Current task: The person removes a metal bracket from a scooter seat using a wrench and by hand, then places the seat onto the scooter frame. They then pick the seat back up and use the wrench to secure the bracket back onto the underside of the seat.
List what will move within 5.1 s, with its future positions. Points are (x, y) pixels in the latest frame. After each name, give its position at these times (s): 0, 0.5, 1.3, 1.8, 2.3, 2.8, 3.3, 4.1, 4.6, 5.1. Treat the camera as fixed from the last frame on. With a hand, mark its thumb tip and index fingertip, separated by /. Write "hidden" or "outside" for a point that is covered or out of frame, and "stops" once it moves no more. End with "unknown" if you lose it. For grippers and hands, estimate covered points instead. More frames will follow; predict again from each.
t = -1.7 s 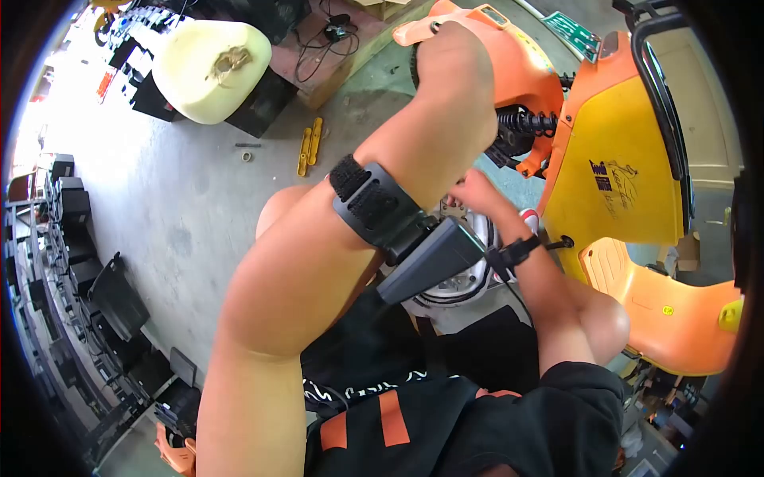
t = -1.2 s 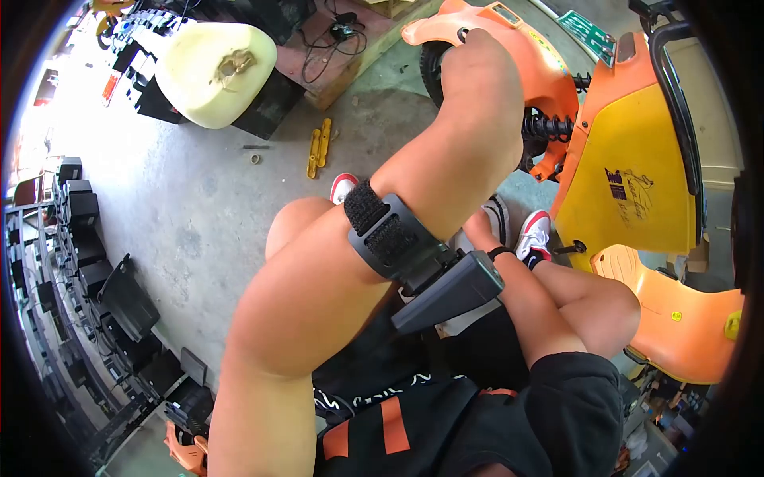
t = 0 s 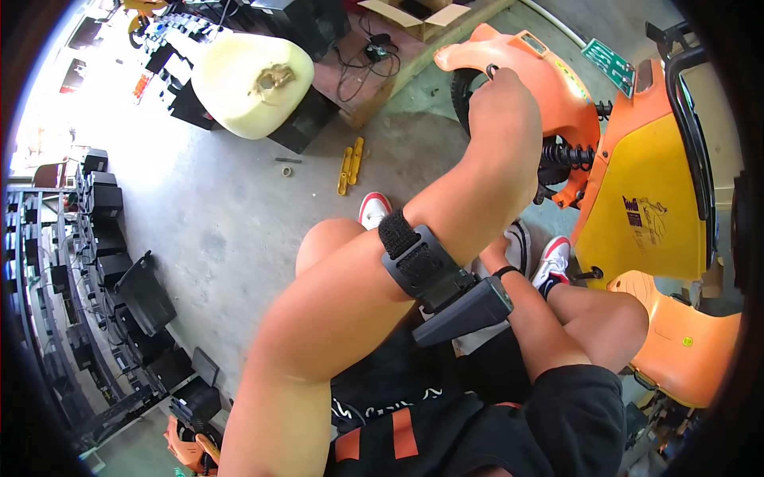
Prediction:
black ring wrench: (492, 73) (489, 72) (491, 76) (497, 76) (494, 75) (500, 75) (496, 77) (553, 131) (651, 236) (667, 240)
gray scooter seat with metal bracket: (501, 265) (501, 265) (501, 265) (501, 265) (501, 265) (501, 265) (501, 265) (501, 265) (501, 265) (557, 263)
left hand: (504, 79)/(517, 95) (506, 77)/(525, 97) (508, 79)/(525, 101) (513, 82)/(530, 100) (511, 82)/(527, 98) (512, 83)/(533, 102) (511, 85)/(528, 101) (566, 70)/(573, 103) (470, 230)/(463, 225) (473, 265)/(470, 259)
right hand: (483, 231)/(482, 232) (486, 230)/(483, 233) (481, 232)/(481, 235) (479, 230)/(479, 230) (481, 227)/(483, 232) (488, 222)/(488, 233) (480, 231)/(481, 233) (580, 123)/(540, 139) (653, 243)/(635, 260) (672, 253)/(652, 256)

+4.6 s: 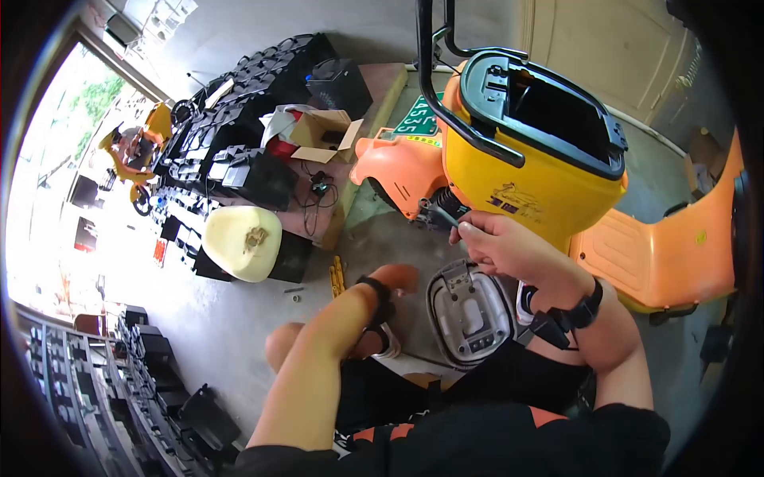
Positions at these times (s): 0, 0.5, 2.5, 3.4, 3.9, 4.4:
black ring wrench: (458, 225) (492, 213) (687, 106) (594, 125) (539, 138) (531, 156)
gray scooter seat with metal bracket: (470, 312) (483, 286) (441, 169) (524, 127) (531, 129) (526, 124)
left hand: (416, 289)/(413, 288) (454, 314)/(452, 310) (380, 304)/(385, 285) (478, 159)/(480, 181) (456, 128)/(477, 137) (439, 134)/(465, 120)
right hand: (460, 230)/(457, 250) (501, 218)/(491, 233) (689, 122)/(667, 100) (601, 139)/(597, 118) (548, 146)/(543, 134) (539, 154)/(533, 156)

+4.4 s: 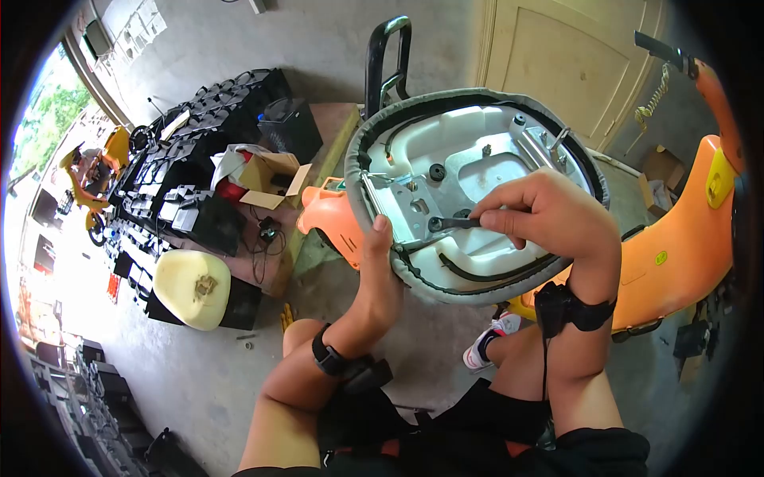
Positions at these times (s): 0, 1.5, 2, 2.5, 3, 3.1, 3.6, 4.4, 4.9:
black ring wrench: (480, 222) (415, 285) (395, 293) (376, 300) (482, 219) (493, 210) (485, 205) (419, 279) (380, 283)
gray scooter seat with metal bracket: (475, 193) (455, 200) (434, 196) (427, 207) (441, 211) (442, 211) (443, 211) (450, 210) (459, 198)
left hand: (379, 209)/(410, 184) (367, 216)/(369, 171) (387, 221)/(371, 177) (374, 222)/(365, 180) (378, 226)/(363, 183) (375, 227)/(362, 181) (376, 227)/(364, 180) (367, 226)/(365, 181) (370, 221)/(369, 181)
right hand: (488, 221)/(482, 220) (438, 325)/(418, 308) (321, 310)/(338, 294) (364, 309)/(352, 296) (544, 209)/(532, 186) (543, 186)/(531, 167) (528, 182)/(511, 160) (413, 322)/(424, 306) (384, 303)/(374, 283)

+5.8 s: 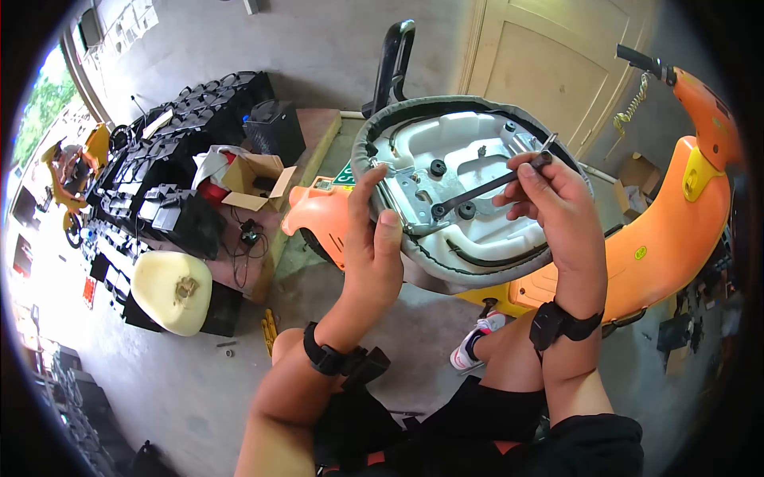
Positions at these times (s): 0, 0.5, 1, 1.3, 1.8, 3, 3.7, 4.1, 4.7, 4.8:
black ring wrench: (491, 186) (491, 193) (485, 219) (468, 243) (442, 270) (509, 194) (502, 201) (498, 195) (495, 200) (495, 206)
left hand: (391, 212)/(380, 171) (401, 218)/(384, 173) (378, 212)/(370, 169) (364, 208)/(373, 167) (414, 228)/(398, 184) (428, 230)/(404, 176) (424, 230)/(404, 177) (432, 221)/(406, 177) (406, 215)/(392, 172) (404, 215)/(390, 172)
right hand: (529, 163)/(514, 164) (521, 174)/(517, 163) (520, 229)/(526, 215) (488, 280)/(497, 259) (418, 318)/(411, 294) (552, 175)/(536, 174) (536, 179)/(528, 186) (529, 177)/(526, 169) (526, 192)/(536, 195) (525, 209)/(540, 209)

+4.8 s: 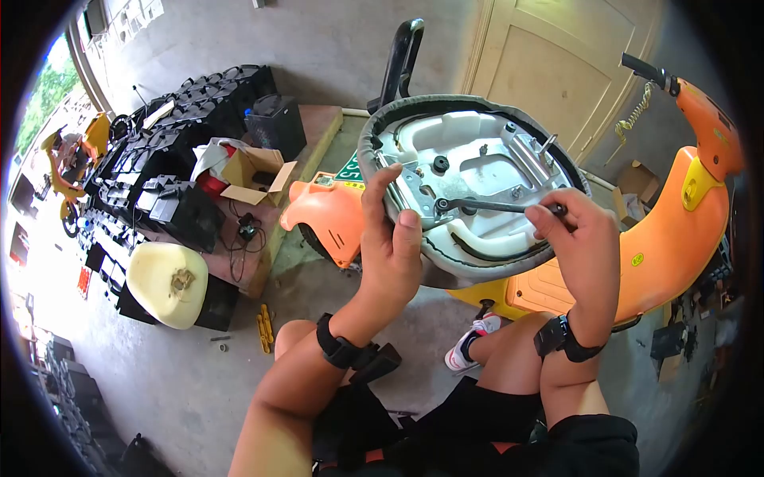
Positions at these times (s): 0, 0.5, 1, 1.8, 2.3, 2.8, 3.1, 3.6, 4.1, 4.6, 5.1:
black ring wrench: (499, 206) (472, 251) (440, 248) (451, 221) (500, 184) (489, 180) (497, 188) (499, 226) (457, 254) (450, 246) (516, 173)
left hand: (409, 211)/(395, 168) (413, 214)/(394, 168) (416, 215)/(397, 170) (421, 214)/(397, 171) (423, 216)/(396, 169) (424, 217)/(398, 169) (423, 216)/(395, 169) (419, 214)/(395, 167) (435, 224)/(406, 173) stops
right hand: (529, 210)/(543, 211) (491, 299)/(496, 283) (437, 293)/(429, 273) (456, 274)/(440, 260) (530, 164)/(532, 149) (511, 162)/(523, 147) (527, 172)/(537, 166) (536, 249)/(554, 244) (451, 300)/(471, 294) (449, 279)/(447, 269) (560, 158)/(540, 160)

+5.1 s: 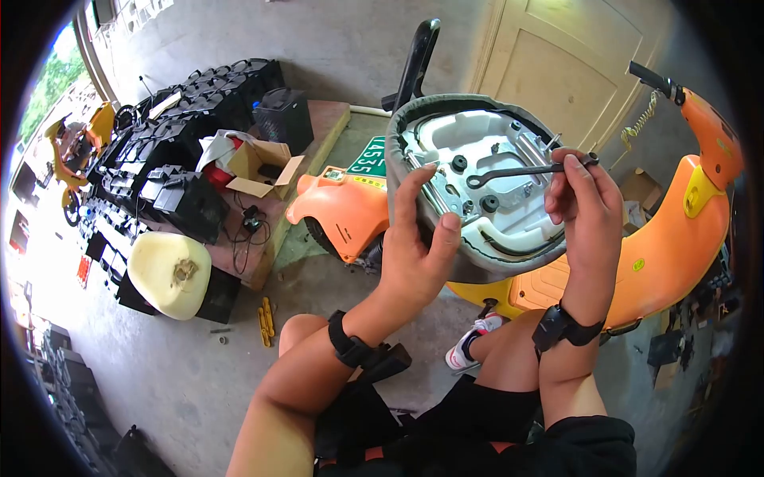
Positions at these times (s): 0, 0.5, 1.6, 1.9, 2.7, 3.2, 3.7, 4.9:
black ring wrench: (530, 171) (514, 185) (481, 248) (473, 243) (536, 194) (516, 184) (517, 191) (479, 251)
right hand: (572, 158)/(552, 160) (544, 166)/(535, 168) (469, 296)/(470, 270) (472, 280)/(465, 255) (579, 168)/(560, 161) (547, 162)/(537, 164) (546, 172)/(554, 175) (463, 297)/(474, 277)

